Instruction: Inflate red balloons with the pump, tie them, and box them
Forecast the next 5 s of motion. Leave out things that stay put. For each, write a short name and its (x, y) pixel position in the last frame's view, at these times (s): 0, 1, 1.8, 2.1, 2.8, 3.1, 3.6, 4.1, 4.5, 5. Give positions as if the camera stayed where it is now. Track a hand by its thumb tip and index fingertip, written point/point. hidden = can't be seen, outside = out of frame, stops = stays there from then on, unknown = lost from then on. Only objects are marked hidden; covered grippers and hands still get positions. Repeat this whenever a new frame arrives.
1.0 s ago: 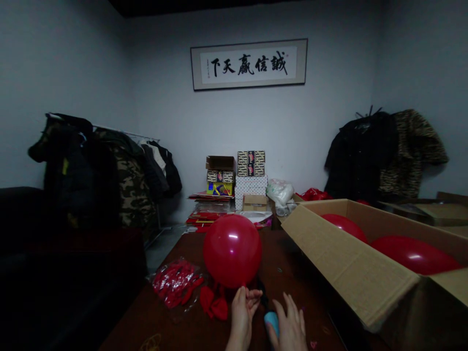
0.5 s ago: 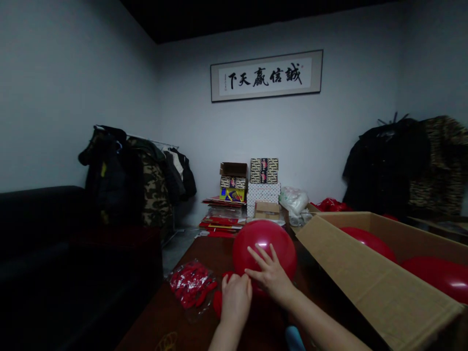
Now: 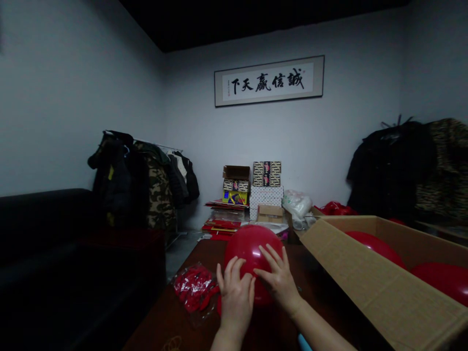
inflated red balloon: (254, 261) (252, 263) (255, 271) (266, 269) (274, 262) (273, 263) (272, 262) (272, 268) (269, 269) (270, 271)
left hand: (251, 278)/(254, 278) (277, 288)/(279, 287) (286, 300)/(288, 301) (298, 310)/(298, 309) (300, 308)/(300, 306) (301, 308)/(300, 308) (289, 293)/(289, 295) (269, 293)/(270, 293) (271, 293)/(272, 294) (264, 285)/(268, 288)
right hand: (259, 276)/(253, 271) (293, 291)/(276, 270) (316, 308)/(299, 289) (320, 318)/(303, 297) (334, 322)/(324, 319) (334, 326)/(329, 330) (302, 298)/(299, 298) (275, 293)/(272, 292) (275, 291)/(272, 291) (282, 315)/(283, 311)

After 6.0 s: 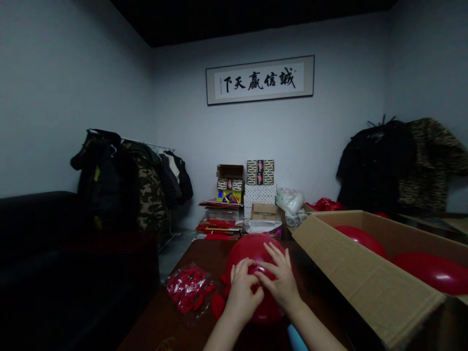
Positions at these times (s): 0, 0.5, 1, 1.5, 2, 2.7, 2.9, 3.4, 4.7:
inflated red balloon: (258, 276) (261, 273) (261, 271) (261, 274) (261, 277) (260, 278) (247, 280) (249, 277) (244, 280)
left hand: (258, 286)/(263, 291) (255, 281)/(259, 281) (251, 281)/(253, 282) (248, 285)/(255, 285) (249, 289)/(253, 284) (238, 296)/(243, 295) (237, 283)/(238, 287) (240, 277)/(245, 287) (237, 275)/(246, 267)
right hand: (259, 274)/(256, 262) (259, 288)/(252, 273) (255, 283)/(253, 283) (253, 284)/(252, 283) (253, 285)/(250, 283) (251, 286)/(248, 282) (250, 283)/(247, 280) (254, 283)/(248, 280) (248, 286)/(247, 285)

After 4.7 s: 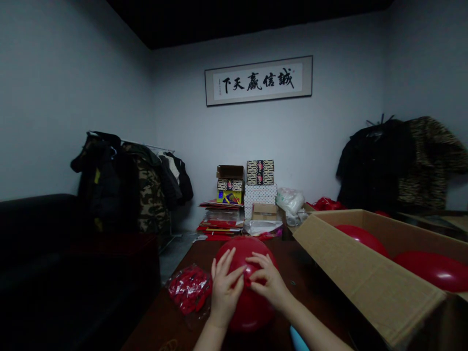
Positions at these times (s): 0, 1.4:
left hand: (238, 276)/(247, 267) (248, 287)/(252, 274)

